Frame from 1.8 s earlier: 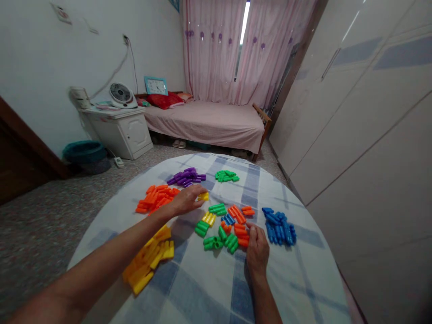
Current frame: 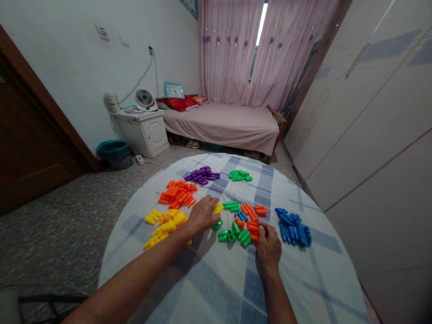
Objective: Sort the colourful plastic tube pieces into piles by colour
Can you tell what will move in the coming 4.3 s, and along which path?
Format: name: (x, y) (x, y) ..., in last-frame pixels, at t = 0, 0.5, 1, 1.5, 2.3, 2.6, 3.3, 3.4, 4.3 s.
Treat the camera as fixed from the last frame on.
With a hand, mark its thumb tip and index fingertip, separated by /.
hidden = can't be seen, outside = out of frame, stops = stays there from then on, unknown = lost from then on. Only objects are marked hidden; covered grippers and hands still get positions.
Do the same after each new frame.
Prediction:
yellow tube piece: (217, 209) (168, 225) stops
green tube piece: (244, 238) (244, 238) (244, 238) (244, 238) (243, 237) (254, 216) (238, 182) stops
green tube piece: (232, 206) (232, 206) (232, 206) (232, 206) (232, 206) (232, 206) (232, 206) (232, 206) (252, 185)
left hand: (217, 214)/(219, 203) (169, 229)/(170, 217) (207, 235)/(209, 223) (224, 207)/(226, 203) (216, 200)/(223, 199) (213, 199)/(217, 197) (214, 199)/(220, 197) (214, 198)/(221, 198) (216, 199)/(223, 200)
right hand: (262, 227)/(257, 224) (262, 227)/(257, 224) (262, 227)/(256, 223) (262, 227)/(256, 224) (248, 247)/(239, 231) (253, 221)/(251, 212) (243, 190)/(244, 184) (240, 198)/(239, 192) (251, 187)/(255, 186)

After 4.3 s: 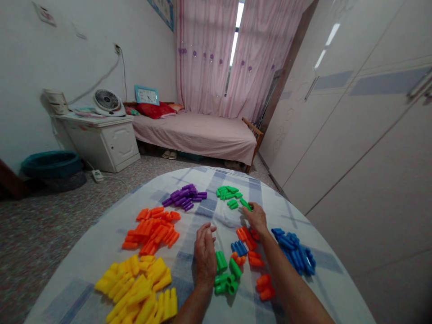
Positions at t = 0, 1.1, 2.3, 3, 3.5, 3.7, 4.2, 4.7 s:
green tube piece: (221, 261) (234, 222) (238, 198) hidden hidden hidden hidden hidden
green tube piece: (232, 285) (232, 285) (228, 278) (238, 211) (239, 213) (239, 213) hidden hidden
green tube piece: (221, 283) (221, 283) (221, 283) (221, 283) (222, 281) (223, 281) (240, 209) (237, 211)
right hand: (244, 207)/(247, 203) (235, 226)/(232, 219) (221, 285)/(219, 277) (240, 216)/(240, 211) (225, 292)/(218, 275) (223, 290)/(218, 275) (239, 209)/(240, 205) (238, 263)/(232, 252)

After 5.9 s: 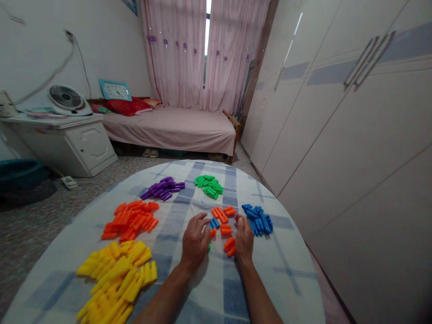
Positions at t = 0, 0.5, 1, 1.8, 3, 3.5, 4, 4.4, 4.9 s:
orange tube piece: (226, 229) (231, 230) (154, 203) hidden hidden hidden hidden hidden hidden
orange tube piece: (230, 247) (230, 247) (230, 247) (230, 247) (132, 200) hidden hidden hidden hidden
orange tube piece: (229, 212) (229, 212) (229, 212) (229, 212) (229, 212) (229, 212) (231, 211) (209, 206) (135, 199)
left hand: (207, 227)/(212, 222) (233, 233)/(230, 231) (151, 204)/(154, 203) (191, 219)/(194, 215) (132, 201)/(132, 199) (170, 198)/(172, 196) (232, 215)/(229, 211) (210, 209)/(209, 208) (134, 204)/(133, 201)

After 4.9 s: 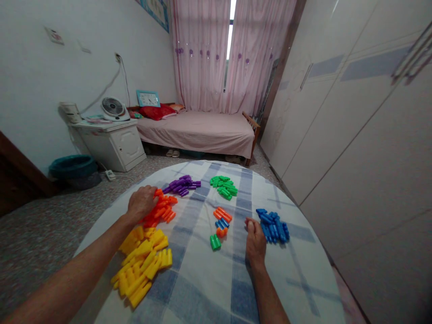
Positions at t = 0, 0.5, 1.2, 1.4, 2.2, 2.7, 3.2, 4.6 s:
orange tube piece: (223, 215) (223, 215) (219, 208) (192, 197) hidden hidden hidden hidden
left hand: (156, 196)/(156, 194) (179, 197)/(181, 190) (216, 216)/(217, 208) (189, 204)/(190, 195) (195, 213)/(199, 207) (215, 226)/(223, 221) (207, 224)/(216, 221) (221, 237)/(222, 228)
right hand: (251, 222)/(246, 219) (250, 222)/(245, 220) (249, 223)/(244, 220) (249, 223)/(245, 220) (247, 224)/(244, 220) (237, 234)/(231, 218) (231, 236)/(223, 221) (248, 228)/(245, 219)

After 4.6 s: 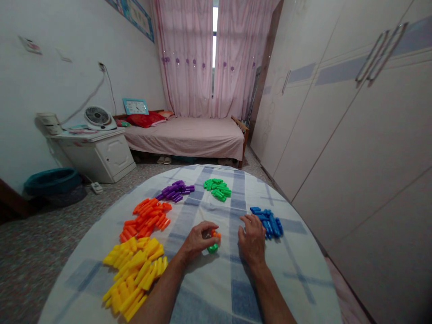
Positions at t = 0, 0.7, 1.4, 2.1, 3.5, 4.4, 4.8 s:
green tube piece: (213, 247) (212, 245) (214, 243) (222, 236) hidden hidden hidden
orange tube piece: (215, 236) (193, 214) (152, 210) hidden hidden hidden hidden
pile of yellow tube pieces: (135, 272) (135, 272) (135, 272) (135, 272) (135, 272) (141, 267) (161, 272)
left hand: (217, 240)/(218, 230) (195, 216)/(195, 214) (153, 214)/(156, 212) (205, 248)/(210, 236) (204, 258)/(204, 241) (119, 253)/(122, 242) (148, 261)/(150, 247)
right hand: (243, 227)/(240, 218) (211, 252)/(205, 241) (216, 247)/(208, 240) (222, 238)/(217, 230) (218, 259)/(217, 243) (222, 285)/(223, 264) (222, 283)/(223, 263)

